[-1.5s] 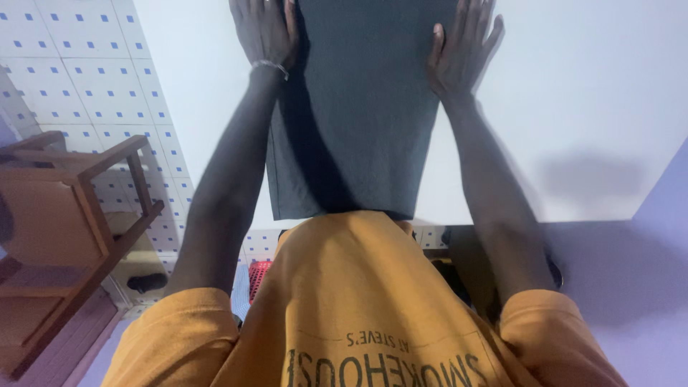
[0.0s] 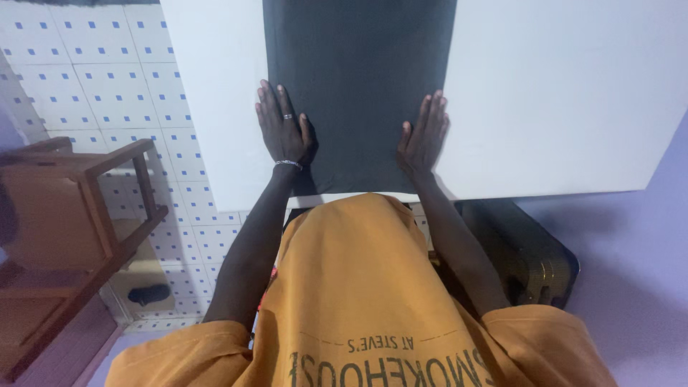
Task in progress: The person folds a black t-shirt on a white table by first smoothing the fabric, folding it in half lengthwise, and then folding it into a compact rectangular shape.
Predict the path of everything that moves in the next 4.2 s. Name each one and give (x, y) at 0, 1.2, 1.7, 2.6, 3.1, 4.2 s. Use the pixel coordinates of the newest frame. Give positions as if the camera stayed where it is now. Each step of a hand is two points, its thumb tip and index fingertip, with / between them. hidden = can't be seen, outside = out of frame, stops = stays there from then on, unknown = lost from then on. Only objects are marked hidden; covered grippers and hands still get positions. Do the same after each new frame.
left hand: (302, 115)/(278, 86) (332, 158)/(318, 128) (347, 168)/(336, 137) (391, 133)/(391, 99) (386, 146)/(389, 116) (296, 152)/(272, 131)
right hand: (408, 120)/(431, 95) (405, 157)/(427, 138) (353, 165)/(359, 138) (396, 122)/(407, 97) (390, 142)/(397, 115) (390, 165)/(411, 136)

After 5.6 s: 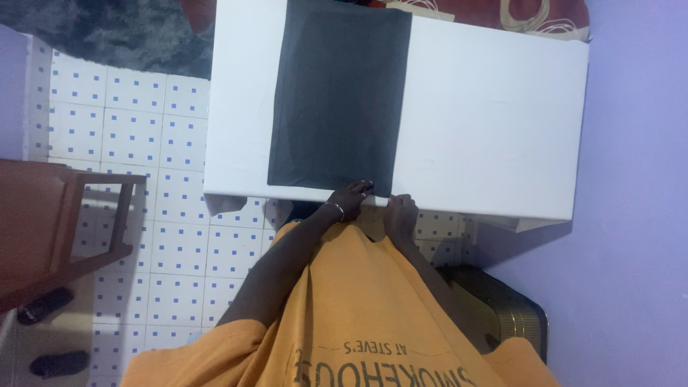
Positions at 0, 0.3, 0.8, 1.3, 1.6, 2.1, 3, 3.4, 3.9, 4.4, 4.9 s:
black t-shirt: (340, 99) (341, 99) (344, 98) (347, 99) (356, 97) (367, 95) (338, 110) (301, 111) (312, 97) (332, 120) (337, 131)
left hand: (357, 208)/(371, 190) (358, 209)/(372, 191) (361, 208)/(374, 192) (384, 204)/(390, 170) (383, 178)/(392, 160) (381, 171)/(390, 163) (312, 203)/(330, 202) (237, 204)/(261, 201) (168, 185)/(194, 180) (183, 193)/(207, 194) (237, 99)/(255, 105)
right hand: (390, 201)/(391, 198) (389, 193)/(395, 197) (395, 193)/(400, 193) (388, 191)/(386, 196) (385, 176)/(385, 185) (394, 137)/(391, 131) (399, 120)/(393, 116) (408, 117)/(400, 114) (491, 108)/(485, 99) (544, 188)/(536, 182) (493, 142)/(489, 140)

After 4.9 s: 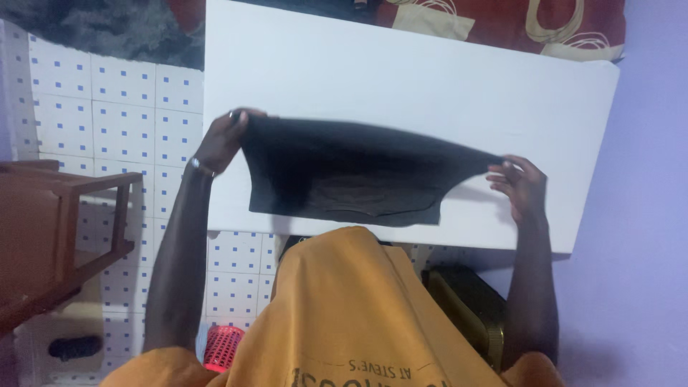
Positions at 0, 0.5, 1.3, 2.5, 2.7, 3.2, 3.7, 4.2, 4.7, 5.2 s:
black t-shirt: (355, 172) (348, 147) (345, 146) (361, 187) (358, 201) (358, 213) stops
left hand: (244, 113)/(263, 117) (259, 65)/(262, 75) (254, 74)/(246, 73) (254, 193)/(247, 184) (256, 225)/(247, 209) (264, 226)/(254, 214) (262, 230)/(252, 219) (262, 229)/(254, 224) (272, 226)/(271, 231) (264, 231)/(256, 229)
right hand: (506, 162)/(502, 157) (469, 111)/(467, 106) (453, 109)/(456, 106) (474, 214)/(474, 208) (464, 236)/(463, 231) (441, 244)/(448, 242) (439, 250)/(449, 245) (439, 244)/(449, 241) (442, 238)/(449, 235) (442, 244)/(439, 245)

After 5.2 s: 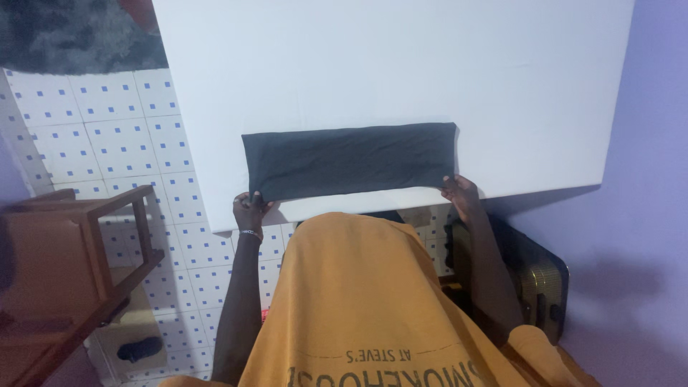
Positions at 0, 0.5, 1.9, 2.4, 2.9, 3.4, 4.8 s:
black t-shirt: (350, 161) (350, 161) (324, 159) (319, 155) stops
left hand: (257, 194)/(250, 194) (256, 196)/(242, 191) (389, 162)/(389, 128) (394, 161)/(397, 124) (414, 161)/(417, 125) (418, 169)/(422, 128) (356, 170)/(354, 143)
right hand: (444, 176)/(443, 178) (449, 182)/(459, 177) (438, 117)/(443, 120) (434, 114)/(440, 115) (423, 172)/(431, 168) (431, 177)/(435, 174) (347, 164)/(349, 138)

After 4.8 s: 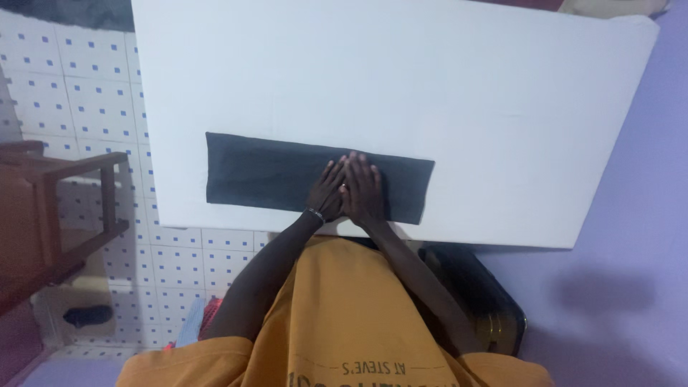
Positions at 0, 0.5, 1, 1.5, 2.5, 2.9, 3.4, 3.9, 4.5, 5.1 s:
black t-shirt: (317, 178) (317, 178) (317, 178) (325, 180) (336, 188) stops
left hand: (350, 191)/(353, 165) (303, 168)/(286, 142) (239, 142)/(226, 143) (232, 134)/(228, 143) (297, 187)/(299, 157) (253, 163)/(234, 136) (279, 189)/(276, 160) (284, 180)/(271, 150) (280, 176)/(262, 142) (273, 173)/(249, 142)
right hand: (343, 186)/(350, 161) (333, 186)/(339, 159) (322, 183)/(319, 162) (304, 174)/(302, 150) (308, 188)/(314, 164) (302, 198)/(308, 177) (275, 236)/(272, 216) (293, 187)/(296, 162) (291, 190)/(294, 162) (295, 234)/(296, 206)

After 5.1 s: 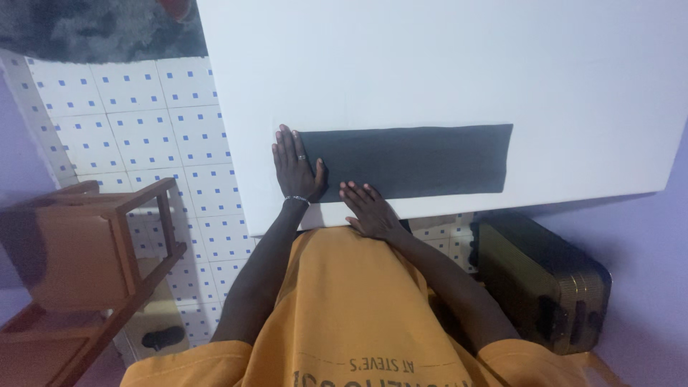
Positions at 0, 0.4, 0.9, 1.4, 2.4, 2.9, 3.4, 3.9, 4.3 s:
black t-shirt: (396, 163) (396, 163) (396, 163) (396, 163) (396, 163) (364, 153) (365, 142) (364, 129) (350, 57)
left hand: (318, 159)/(291, 131) (358, 164)/(344, 132) (362, 166)/(356, 134) (310, 163)/(293, 136) (295, 162)/(277, 136) (276, 133)/(283, 122) (281, 120)/(284, 113) (268, 124)/(275, 117) (247, 92)/(247, 91)
right hand: (346, 219)/(343, 191) (372, 179)/(379, 153) (387, 160)/(400, 133) (445, 148)/(464, 126) (452, 144)/(472, 121) (454, 126)/(454, 108) (450, 120)/(447, 108) (472, 126)/(468, 115) (493, 81)/(491, 74)

